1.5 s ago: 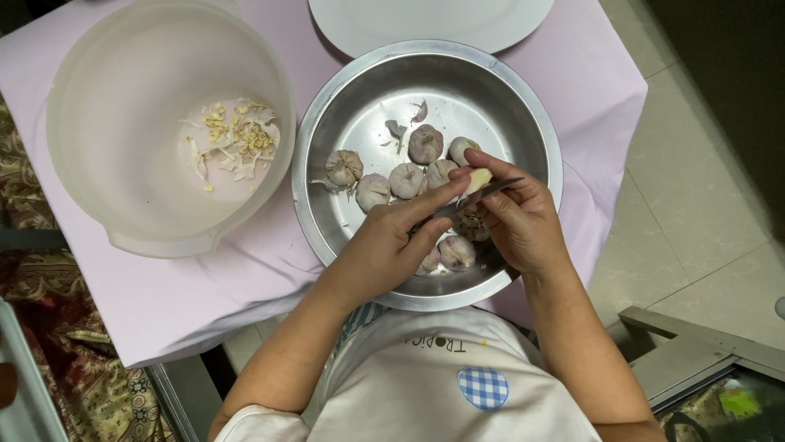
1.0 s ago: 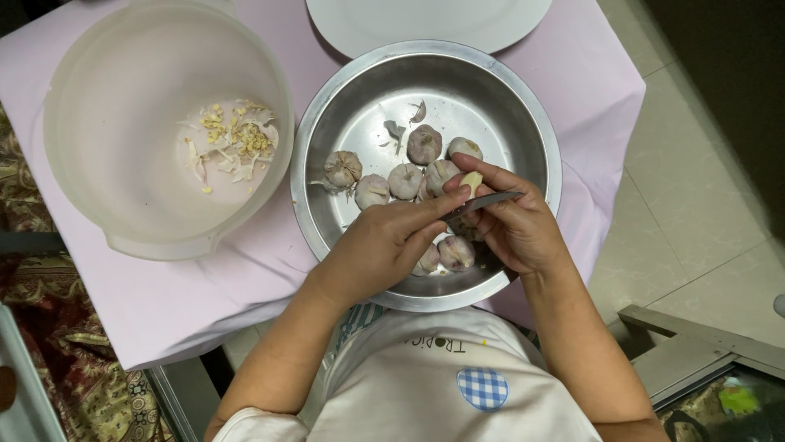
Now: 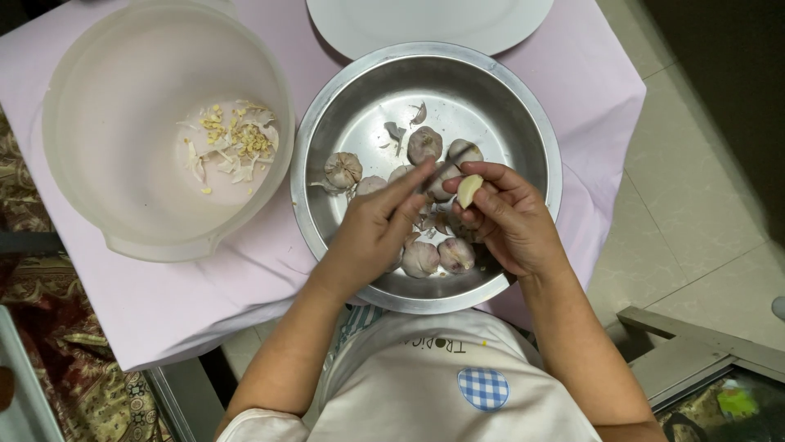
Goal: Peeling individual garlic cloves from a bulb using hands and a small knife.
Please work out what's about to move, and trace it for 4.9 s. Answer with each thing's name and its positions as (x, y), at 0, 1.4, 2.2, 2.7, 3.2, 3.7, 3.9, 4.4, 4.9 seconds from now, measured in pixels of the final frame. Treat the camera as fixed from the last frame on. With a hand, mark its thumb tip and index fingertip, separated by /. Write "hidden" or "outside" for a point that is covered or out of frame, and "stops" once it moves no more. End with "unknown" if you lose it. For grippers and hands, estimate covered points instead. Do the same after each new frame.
small knife with dark green handle: (424, 185) (454, 210) (450, 202) (456, 208) (454, 205) (452, 202) (447, 200) stops
left hand: (415, 198)/(432, 161) (436, 225)/(462, 195) (436, 216)/(460, 182) (448, 224)/(461, 182) (446, 219)/(464, 183) (447, 214)/(463, 183) (445, 211)/(459, 182) (439, 205)/(456, 182) (436, 202)/(449, 185)
right hand: (479, 194)/(466, 167) (478, 186)/(472, 158) (480, 191)/(474, 159) (474, 199)/(474, 168) (473, 197)/(473, 171) (466, 200)/(469, 175) (464, 199)/(465, 176) (467, 193)/(463, 173) (468, 187)/(469, 168)

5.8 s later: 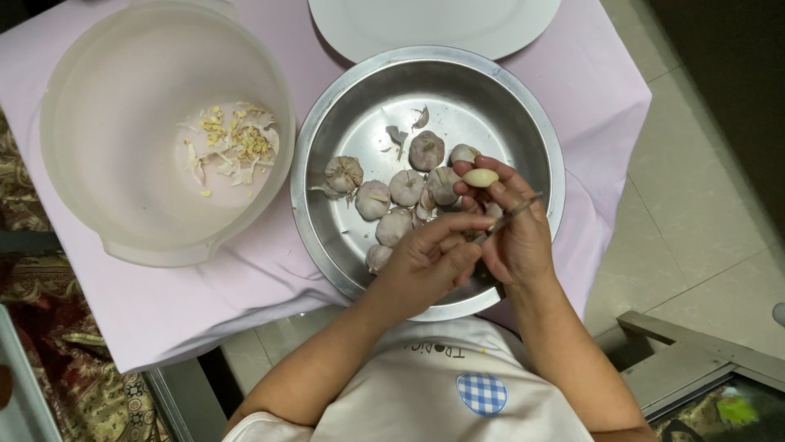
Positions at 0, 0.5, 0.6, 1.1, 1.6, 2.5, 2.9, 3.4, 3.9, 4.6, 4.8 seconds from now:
small knife with dark green handle: (486, 232) (423, 196) (415, 192) (403, 184) (409, 185) (364, 171) (376, 171) (381, 169) (386, 174) (447, 198) (456, 197)
peeled pale yellow garlic clove: (480, 178) (503, 165) (496, 155) (499, 15) outside hidden hidden hidden hidden hidden hidden
partly opened garlic bulb: (473, 229) (473, 229) (473, 229) (473, 229) (473, 229) (473, 229) (471, 231) (467, 233) (464, 236) (468, 195) (464, 197)
left hand: (475, 247)/(489, 220) (418, 211)/(429, 181) (412, 204)/(421, 172) (397, 203)/(408, 165) (402, 203)/(404, 163) (361, 178)/(364, 149) (373, 180)/(375, 152) (377, 179)/(381, 153) (382, 184)/(385, 155) (463, 217)/(455, 192) (454, 218)/(451, 201)
right hand: (494, 186)/(479, 162) (515, 167)/(501, 152) (517, 152)/(509, 136) (514, 20)/outside outside/(523, 35) (470, 204)/(464, 186) (441, 238)/(444, 224) (408, 234)/(409, 236) (458, 247)/(452, 224) (485, 188)/(476, 150) (466, 209)/(471, 163)

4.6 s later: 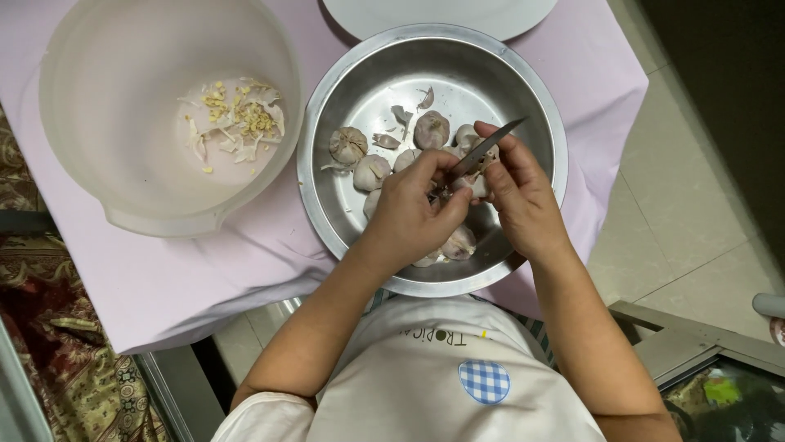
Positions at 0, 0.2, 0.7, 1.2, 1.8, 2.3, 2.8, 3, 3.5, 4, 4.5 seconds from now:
small knife with dark green handle: (456, 171) (464, 172) (462, 159) (418, 151) (409, 151) (439, 150) (428, 148) (474, 181) (480, 183) (483, 182) (484, 172)
partly opened garlic bulb: (476, 169) (471, 172) (472, 168) (475, 172) (477, 190) hidden hidden hidden hidden hidden hidden
garlic clove with pinkish skin: hidden hidden hidden (438, 173) (430, 168) (463, 175) (478, 163) (479, 155) (486, 161) (486, 158) (489, 154)
left hand: (472, 189)/(464, 166) (462, 192)/(459, 175) (453, 185)/(453, 174) (426, 160)/(447, 163) (423, 155)/(442, 151) (461, 177)/(456, 153) (444, 167)/(434, 140) (467, 191)/(476, 154) (474, 195)/(488, 152) (473, 198)/(495, 162) (477, 185)/(492, 152)
right hand: (493, 162)/(483, 126) (474, 183)/(479, 138) (471, 177)/(482, 144) (482, 182)/(486, 146) (469, 194)/(464, 170) (465, 186)/(465, 156) (499, 159)/(471, 141) (495, 169)/(474, 135) (485, 182)/(486, 135) (494, 174)/(490, 138) (491, 168)/(496, 134)

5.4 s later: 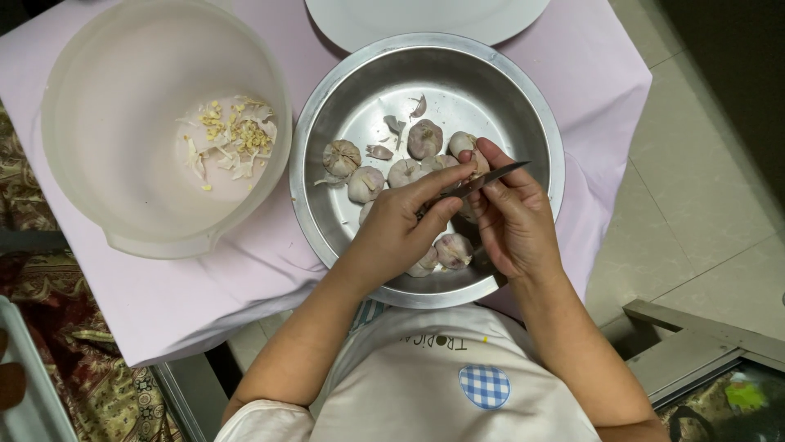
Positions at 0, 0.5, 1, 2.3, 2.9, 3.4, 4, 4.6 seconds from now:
small knife with dark green handle: (464, 189) (467, 185) (430, 149) (465, 198) (447, 181) (456, 194) (444, 181) (412, 169)
garlic clove with pinkish skin: (480, 166) (476, 167) (461, 180) (475, 172) (470, 182) (470, 178) (473, 176) (484, 166)
left hand: (459, 194)/(477, 160) (450, 194)/(479, 166) (422, 165)/(440, 130) (448, 213)/(468, 175) (432, 186)/(455, 163) (450, 203)/(466, 153) (433, 185)/(460, 162) (401, 179)/(418, 153)
right hand: (483, 181)/(485, 143) (483, 182)/(482, 145) (469, 195)/(464, 158) (485, 182)/(482, 159) (481, 188)/(481, 164) (483, 186)/(480, 156) (487, 182)/(479, 155) (485, 173)/(484, 147)

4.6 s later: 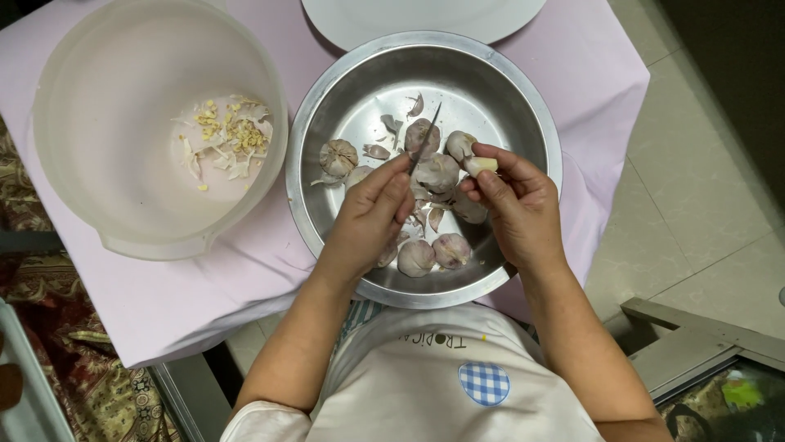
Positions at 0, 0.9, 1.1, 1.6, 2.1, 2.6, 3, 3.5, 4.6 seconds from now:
small knife with dark green handle: (408, 169) (446, 200) (446, 195) (461, 193) (460, 200) (449, 193) (452, 193) (463, 202) (457, 192)
garlic clove with pinkish skin: (481, 166) (466, 172) (471, 180) (480, 176) (483, 177) (478, 179) (478, 182) (479, 182) hidden
left hand: (397, 179)/(414, 153) (443, 211)/(442, 157) (442, 207)/(449, 160) (453, 208)/(466, 170) (453, 209)/(470, 180) (437, 198)/(455, 190) (441, 204)/(457, 185) (458, 214)/(469, 166) (453, 202)/(468, 165)
right hand: (481, 173)/(481, 147) (468, 189)/(478, 152) (470, 194)/(477, 157) (481, 185)/(489, 157) (482, 181)/(487, 156) (487, 180)/(479, 154) (481, 186)/(470, 153) (465, 193)/(480, 168) (467, 183)/(481, 162)

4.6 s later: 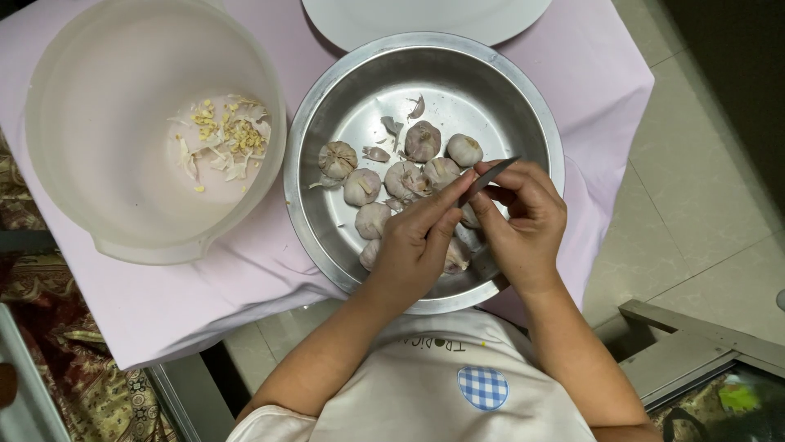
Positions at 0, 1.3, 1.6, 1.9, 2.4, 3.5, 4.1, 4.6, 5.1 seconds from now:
small knife with dark green handle: (461, 200) (399, 175) (448, 204) (452, 205) (459, 192) (447, 189) (413, 176) (413, 187) (463, 209)
garlic clove with pinkish skin: hidden (475, 183) (467, 180) (472, 181) (472, 177) (484, 177) (490, 171) (497, 171) (483, 180)
left hand: (457, 210)/(472, 173) (395, 185)/(398, 144) (433, 210)/(427, 154) (447, 218)/(459, 170) (443, 210)/(462, 173) (443, 206)/(462, 168) (410, 188)/(422, 145) (412, 199)/(417, 161) (454, 222)/(463, 166)
right hand: (471, 189)/(485, 168) (478, 189)/(480, 161) (473, 191)/(475, 169) (477, 191)/(477, 164) (477, 188)/(474, 164) (482, 189)/(489, 167) (506, 182)/(497, 159) (497, 183)/(503, 161) (475, 198)/(493, 161)

